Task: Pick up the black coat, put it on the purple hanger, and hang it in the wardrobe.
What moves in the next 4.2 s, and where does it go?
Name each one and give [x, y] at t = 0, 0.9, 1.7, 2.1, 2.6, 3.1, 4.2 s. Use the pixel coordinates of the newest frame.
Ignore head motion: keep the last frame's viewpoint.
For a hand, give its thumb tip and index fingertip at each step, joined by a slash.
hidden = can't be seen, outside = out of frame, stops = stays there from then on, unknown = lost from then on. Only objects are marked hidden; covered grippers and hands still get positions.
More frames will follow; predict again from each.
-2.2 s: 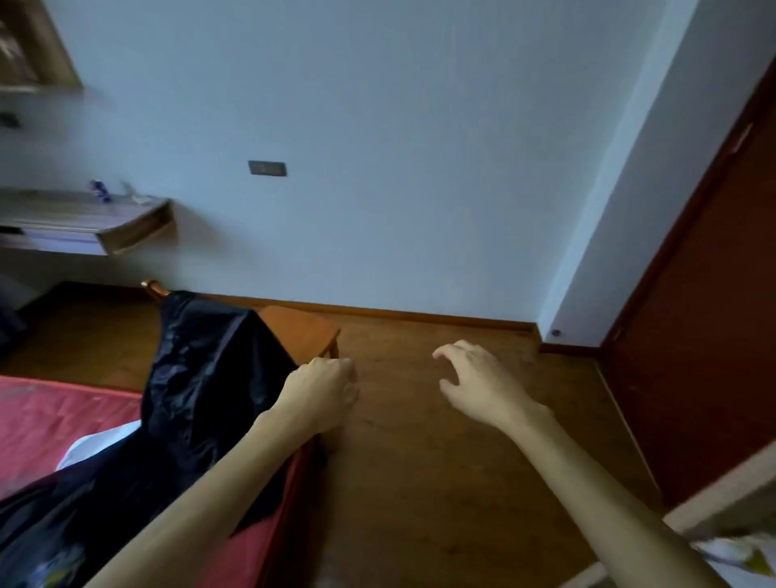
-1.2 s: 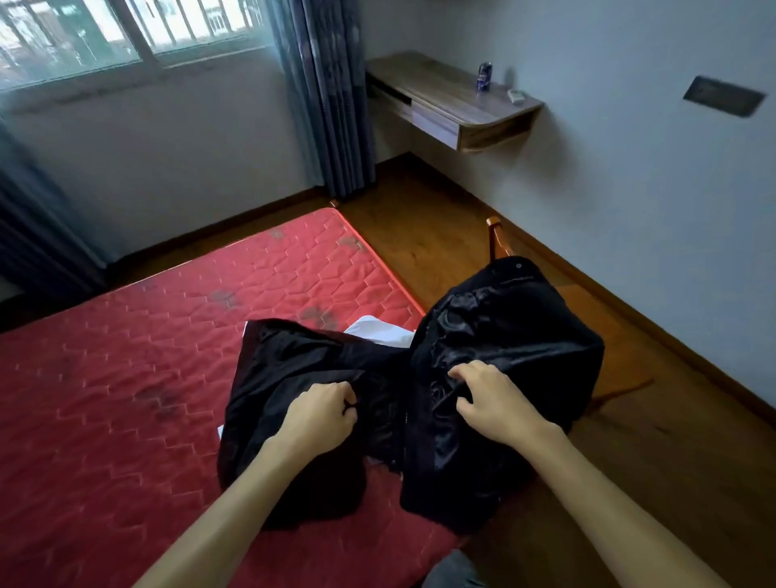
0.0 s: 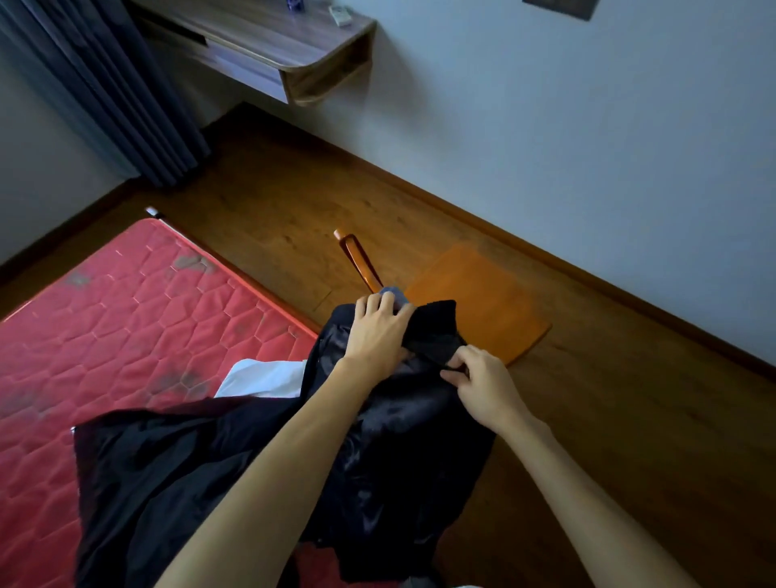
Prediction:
black coat: [398, 443] [379, 426] [84, 402] [17, 470] outside [1, 512] outside
left hand: [403, 348]/[408, 307] [273, 381]/[310, 356] outside outside outside outside unknown
right hand: [446, 371]/[455, 377] [477, 363]/[459, 372] outside/[135, 393] outside unknown

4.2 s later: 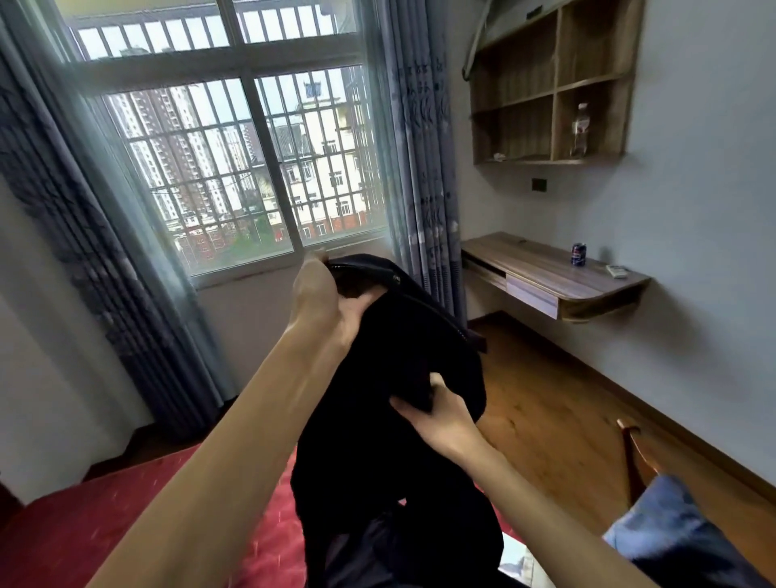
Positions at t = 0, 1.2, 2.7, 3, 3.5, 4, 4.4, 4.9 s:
black coat: [386, 424] [433, 496] [431, 498] [429, 508] outside hidden hidden hidden
left hand: [335, 254]/[351, 256] [409, 318]/[407, 321] [448, 315]/[452, 352] [435, 358]/[426, 385] [428, 450]/[457, 389] [697, 461]/[769, 433] unknown
right hand: [389, 399]/[414, 386] [495, 447]/[489, 434] [460, 444]/[453, 417] [531, 432]/[509, 421] outside unknown

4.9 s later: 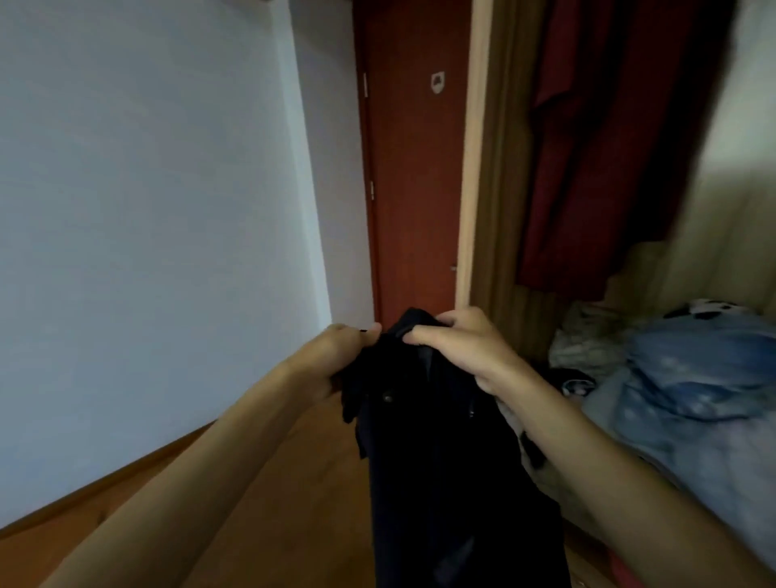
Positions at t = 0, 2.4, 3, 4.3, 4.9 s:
black coat: [443, 467] [666, 181] [564, 340] [574, 571] [507, 471]
purple hanger: hidden [700, 25] [690, 243] [676, 526] [626, 440]
left hand: [379, 329]/[383, 355] [653, 111]/[648, 123] [559, 220]/[569, 230] [589, 448]/[593, 443] [571, 396]/[564, 396]
right hand: [403, 339]/[414, 346] [688, 24]/[703, 27] [711, 163]/[668, 191] [698, 439]/[662, 412] [553, 567]/[574, 549]

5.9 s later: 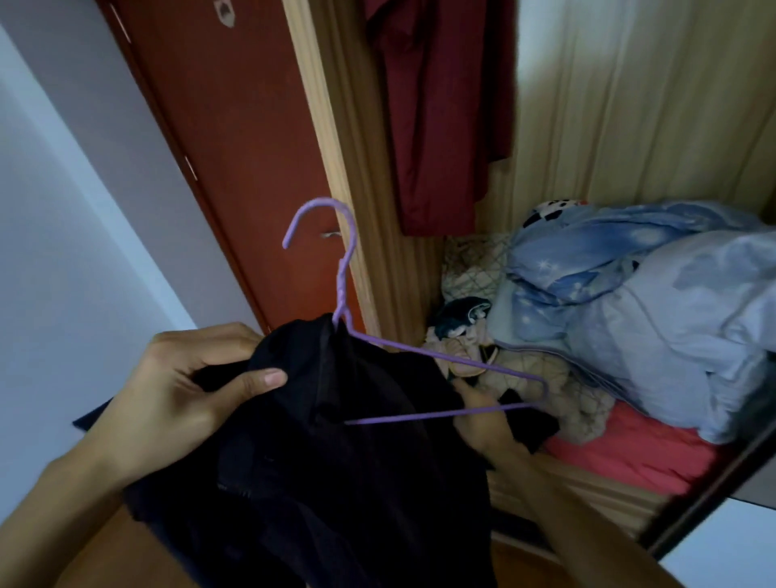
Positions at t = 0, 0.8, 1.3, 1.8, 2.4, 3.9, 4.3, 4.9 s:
black coat: [333, 473] [383, 425] [435, 381] [447, 338] [621, 188] outside outside outside
purple hanger: [358, 376] [332, 307] [386, 265] [395, 124] outside outside outside outside
left hand: [284, 371]/[285, 375] [319, 359]/[316, 361] [353, 306]/[357, 308] [410, 233]/[399, 250] outside/[535, 26] unknown
right hand: [459, 405]/[448, 390] [368, 382]/[394, 371] [520, 234]/[528, 254] [500, 196]/[516, 245] outside outside outside outside

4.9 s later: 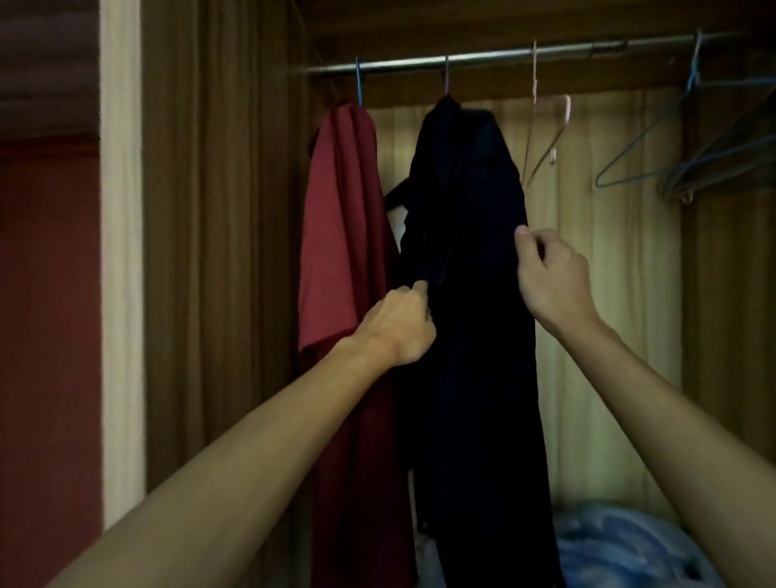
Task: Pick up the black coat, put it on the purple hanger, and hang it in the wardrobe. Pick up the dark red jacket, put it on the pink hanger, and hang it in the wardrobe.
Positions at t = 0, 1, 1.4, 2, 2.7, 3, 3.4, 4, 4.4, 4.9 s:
black coat: [473, 339] [469, 479] [469, 479] hidden hidden hidden hidden hidden hidden hidden
left hand: [422, 312]/[423, 300] outside unknown
right hand: [524, 224]/[513, 251] outside outside unknown

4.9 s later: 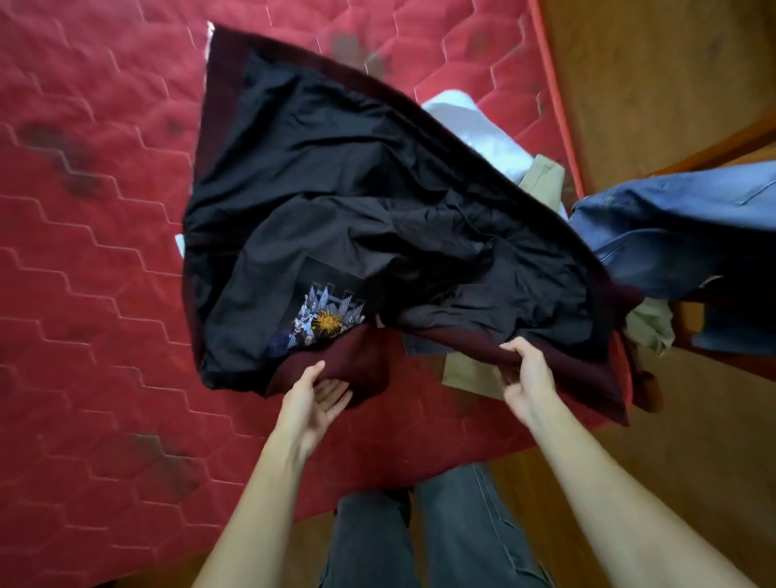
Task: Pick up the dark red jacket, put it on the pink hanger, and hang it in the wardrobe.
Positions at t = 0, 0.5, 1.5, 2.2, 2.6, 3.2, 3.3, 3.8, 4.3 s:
dark red jacket: [382, 242] [378, 243] [376, 93] hidden hidden hidden hidden hidden hidden
left hand: [328, 367]/[335, 378] [208, 388]/[226, 402] unknown
right hand: [499, 351]/[504, 348] [517, 336]/[517, 327] unknown

